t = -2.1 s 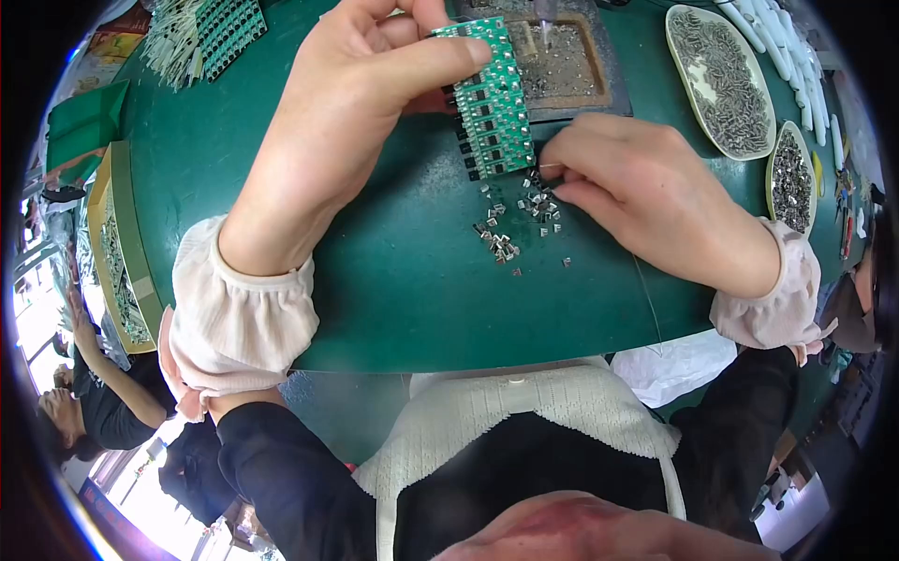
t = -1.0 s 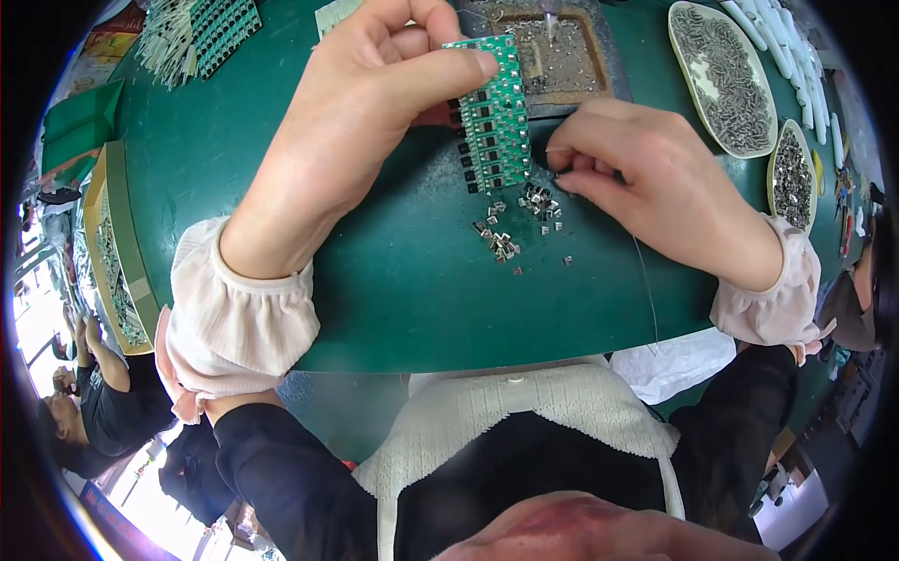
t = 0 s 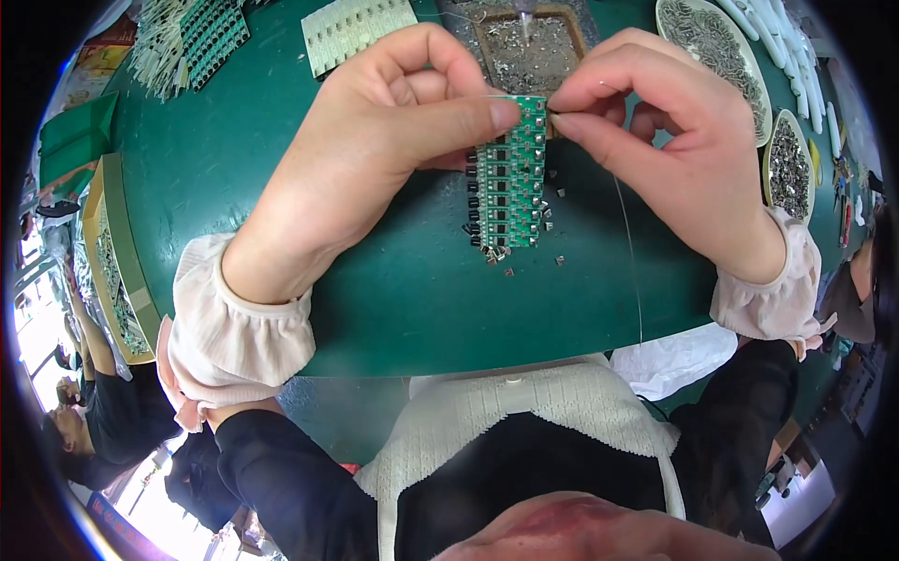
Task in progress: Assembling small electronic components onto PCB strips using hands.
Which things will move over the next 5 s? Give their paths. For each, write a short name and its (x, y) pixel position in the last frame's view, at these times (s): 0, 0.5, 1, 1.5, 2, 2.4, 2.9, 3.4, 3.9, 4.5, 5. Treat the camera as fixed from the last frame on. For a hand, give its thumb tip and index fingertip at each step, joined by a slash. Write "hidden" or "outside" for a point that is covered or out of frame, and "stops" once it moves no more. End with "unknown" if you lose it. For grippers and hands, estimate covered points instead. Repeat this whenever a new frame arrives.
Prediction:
green PCB strip: (508, 173) (505, 170) (506, 176) (505, 183) (516, 172) (510, 167) (520, 174) (514, 147) (522, 133) (523, 134) (522, 177)
thin solder wire: (625, 217) (629, 209) (623, 201) (616, 197) (625, 206) (638, 208) (644, 220) (637, 201) (644, 188) (640, 196) (647, 204)
small tan jig block: (555, 123) (553, 110) (557, 119) (559, 135) (562, 125) (562, 110) (567, 112) (566, 81) (568, 68) (569, 78) (573, 103)
left hand: (501, 111)/(478, 97) (479, 93)/(458, 90) (490, 98)/(464, 93) (498, 116)/(473, 110) (490, 100)/(470, 96) (472, 86)/(455, 85) (512, 113)/(482, 101) (496, 94)/(450, 63) (493, 56)/(438, 32) (490, 53)/(438, 30) (493, 107)/(447, 94)
right hand: (575, 123)/(566, 105) (579, 138)/(559, 81) (573, 113)/(561, 77) (578, 112)/(575, 96) (585, 117)/(579, 102) (582, 128)/(579, 78) (581, 128)/(577, 89) (582, 98)/(592, 75) (587, 73)/(604, 58) (579, 74)/(599, 62) (580, 87)/(587, 80)

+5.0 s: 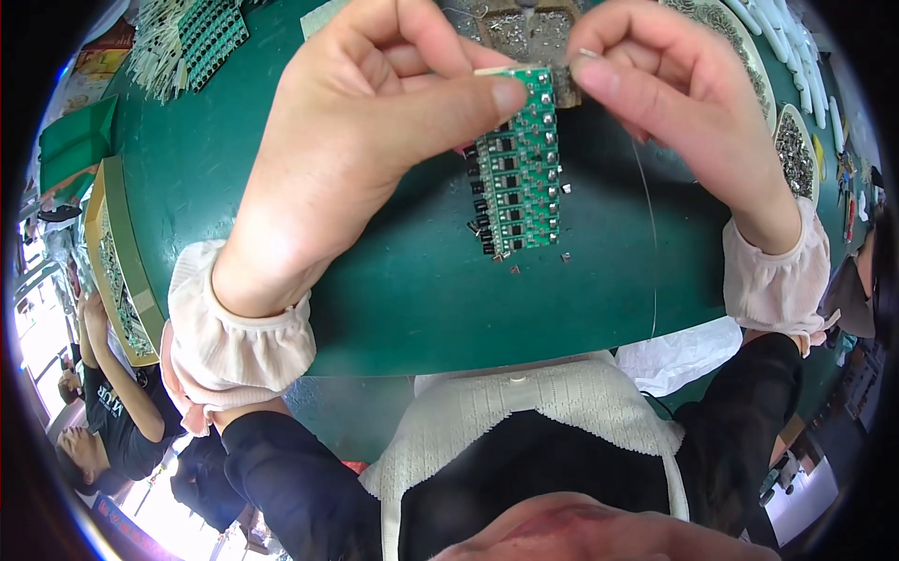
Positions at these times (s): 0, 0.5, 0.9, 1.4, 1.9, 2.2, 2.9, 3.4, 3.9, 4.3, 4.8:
green PCB strip: (517, 163) (523, 124) (518, 147) (544, 218) (533, 209) (462, 197) (433, 224) (490, 244) (558, 244) (542, 246) (545, 255)
thin solder wire: (646, 189) (638, 178) (636, 192) (664, 282) (691, 253) (749, 190) (761, 186) (737, 187) (693, 169) (650, 200) (659, 226)
small tan jig block: (566, 87) (557, 40) (553, 71) (598, 203) (603, 165) (640, 268) stops
left hand: (486, 94)/(439, 82) (493, 56)/(438, 37) (447, 102)/(408, 96) (505, 219)/(502, 222) (495, 222)/(502, 222) (448, 218)/(445, 191) (406, 225)/(454, 175) (463, 245)/(503, 196) (519, 247)/(554, 202) (503, 209)/(527, 171) (500, 209)/(521, 182)
right hand: (574, 74)/(581, 66) (568, 43)/(551, 32) (561, 77)/(557, 64) (609, 221)/(606, 188) (635, 175)/(648, 161) (706, 60)/(712, 48) (716, 46)/(721, 39) (687, 57)/(689, 46) (653, 87)/(642, 68) (610, 118)/(604, 103) (597, 170)/(597, 150)

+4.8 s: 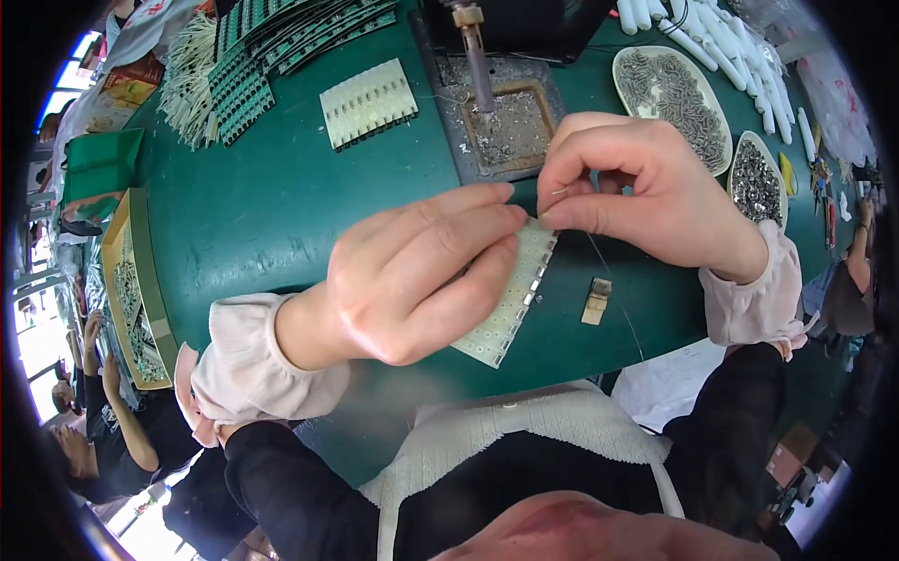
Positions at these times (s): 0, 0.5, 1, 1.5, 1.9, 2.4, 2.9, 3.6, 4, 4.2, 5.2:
green PCB strip: (511, 292) (511, 300) (509, 306) (437, 136) (429, 113) (424, 110) (441, 120) (485, 243) (520, 265) (521, 273) (530, 286)
thin solder wire: (604, 262) (597, 258) (614, 262) (634, 246) (627, 237) (621, 235) (638, 235) (704, 233) (627, 199) (611, 220) (612, 278)
small metal spring: hidden hidden hidden hidden hidden hidden hidden hidden (580, 128) (568, 149) (547, 226)
left hand: (478, 258)/(490, 237) (485, 263)/(493, 233) (483, 273)/(480, 252) (465, 148)/(486, 145) (451, 117)/(480, 118) (442, 106)/(476, 110) (462, 126)/(488, 127) (497, 281)/(504, 259) (492, 256)/(513, 224) (496, 267)/(511, 229) (483, 280)/(511, 237)
right hand: (551, 223)/(550, 207) (545, 230)/(550, 207) (557, 165)/(566, 150) (563, 137)/(578, 136) (556, 129)/(575, 125) (549, 131)/(564, 124) (576, 108)/(592, 121) (660, 100)/(667, 97) (606, 143)/(606, 131) (589, 160)/(586, 146) (565, 228)/(556, 214)

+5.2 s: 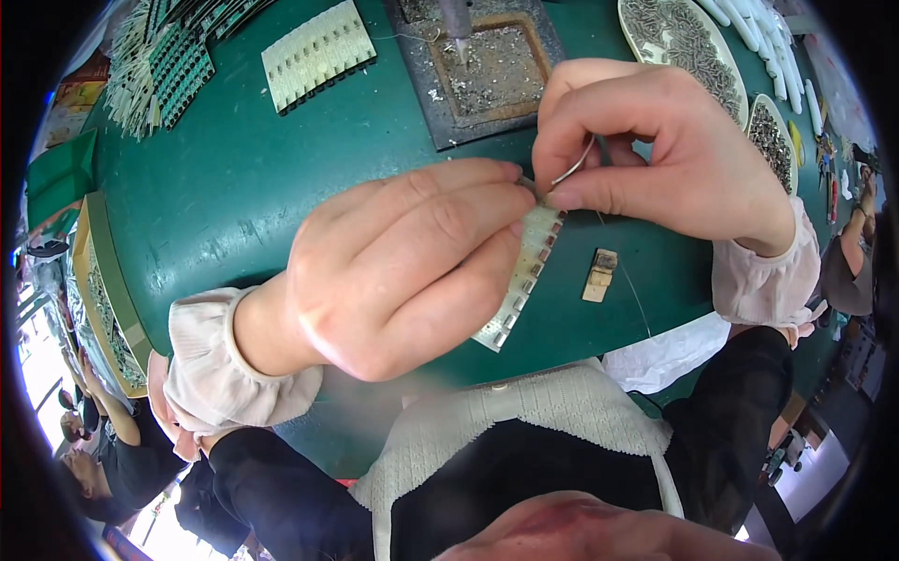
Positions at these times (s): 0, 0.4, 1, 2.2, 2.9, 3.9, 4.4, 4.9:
green PCB strip: (523, 273) (523, 299) (452, 154) (403, 62) (441, 158) (524, 250) (520, 262) (517, 268)
thin solder wire: (621, 264) (623, 281) (649, 214) (640, 203) (709, 207) (611, 232) (608, 247) (611, 253)
left hand: (465, 264)/(498, 215) (472, 282)/(512, 239) (453, 194)/(449, 158) (352, 60)/(387, 40) (460, 181)/(462, 155) (464, 248)/(502, 191) (473, 251)/(505, 195) (461, 255)/(505, 204)
right hand: (564, 200)/(554, 184) (565, 238)/(575, 207) (563, 97)/(570, 85) (568, 61)/(582, 51) (667, 60)/(674, 56) (567, 180)/(557, 159) (569, 199)/(559, 177) (567, 205)/(570, 185)

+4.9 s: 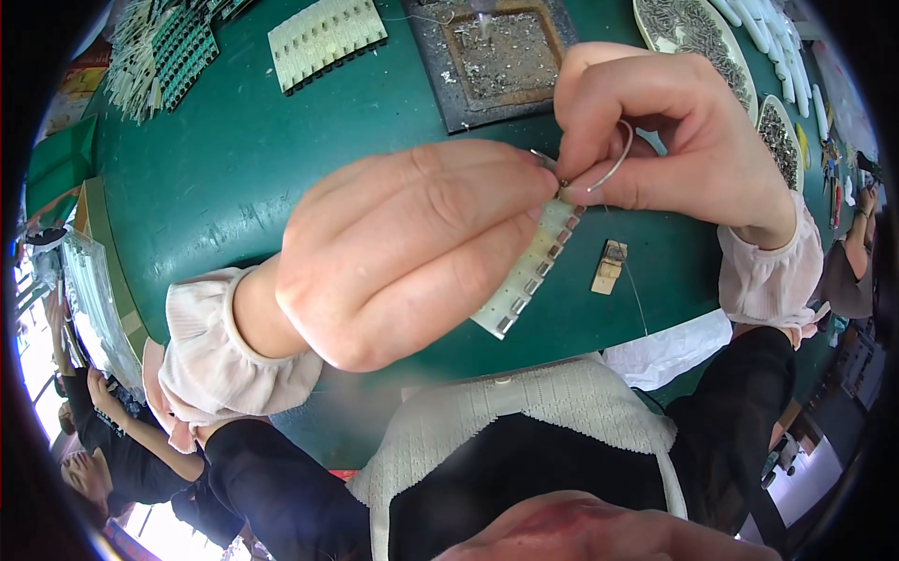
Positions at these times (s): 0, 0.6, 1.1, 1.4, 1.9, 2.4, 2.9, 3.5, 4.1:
green PCB strip: (531, 264) (515, 210) (451, 45) (444, 30) (442, 47) (540, 256) (517, 253) (537, 290) (551, 290)
thin solder wire: (624, 252) (645, 211) (670, 194) (665, 189) (662, 185) (648, 190) (605, 183) (624, 179) (615, 186)
left hand: (472, 248)/(522, 198) (478, 198)/(506, 163) (398, 39)/(431, 25) (369, 23)/(422, 14) (386, 37)/(424, 24) (528, 285)/(526, 263) (503, 276)/(505, 260) (497, 301)/(539, 284) (518, 301)/(549, 274)
right hand: (582, 202)/(586, 182) (591, 79)/(594, 66) (610, 55)/(620, 32) (600, 45)/(608, 14) (579, 13)/outside (549, 28)/(555, 9) (493, 46)/(501, 31) (530, 25)/(540, 16) (535, 34)/(544, 26)

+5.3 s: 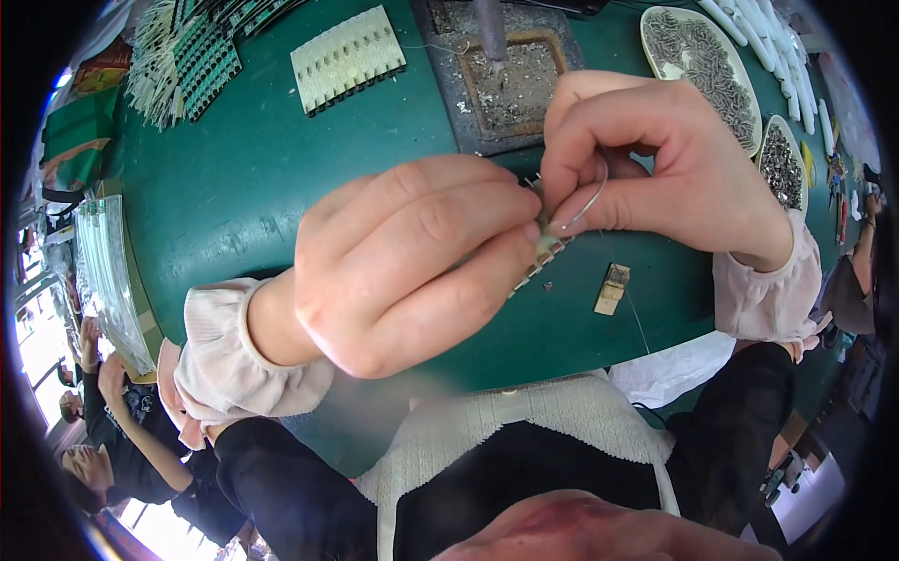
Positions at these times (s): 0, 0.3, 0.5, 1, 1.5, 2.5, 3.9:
green PCB strip: (541, 250) (541, 260) (540, 233) (479, 100) (484, 92) (507, 233) (558, 254)
thin solder wire: (629, 297) (629, 304) (628, 217) (676, 238) (671, 242) (726, 222) (635, 281)
left hand: (471, 266)/(517, 215) (477, 290)/(518, 244) (486, 248)/(513, 217) (450, 79)/(473, 69) (418, 76)/(436, 56) (501, 249)/(503, 229) (494, 272)/(538, 233)
right hand: (561, 230)/(561, 200) (558, 243)/(573, 211) (568, 162)/(586, 148) (603, 93)/(619, 87) (605, 92)/(619, 87) (694, 86)/(698, 83) (595, 235)/(592, 208)

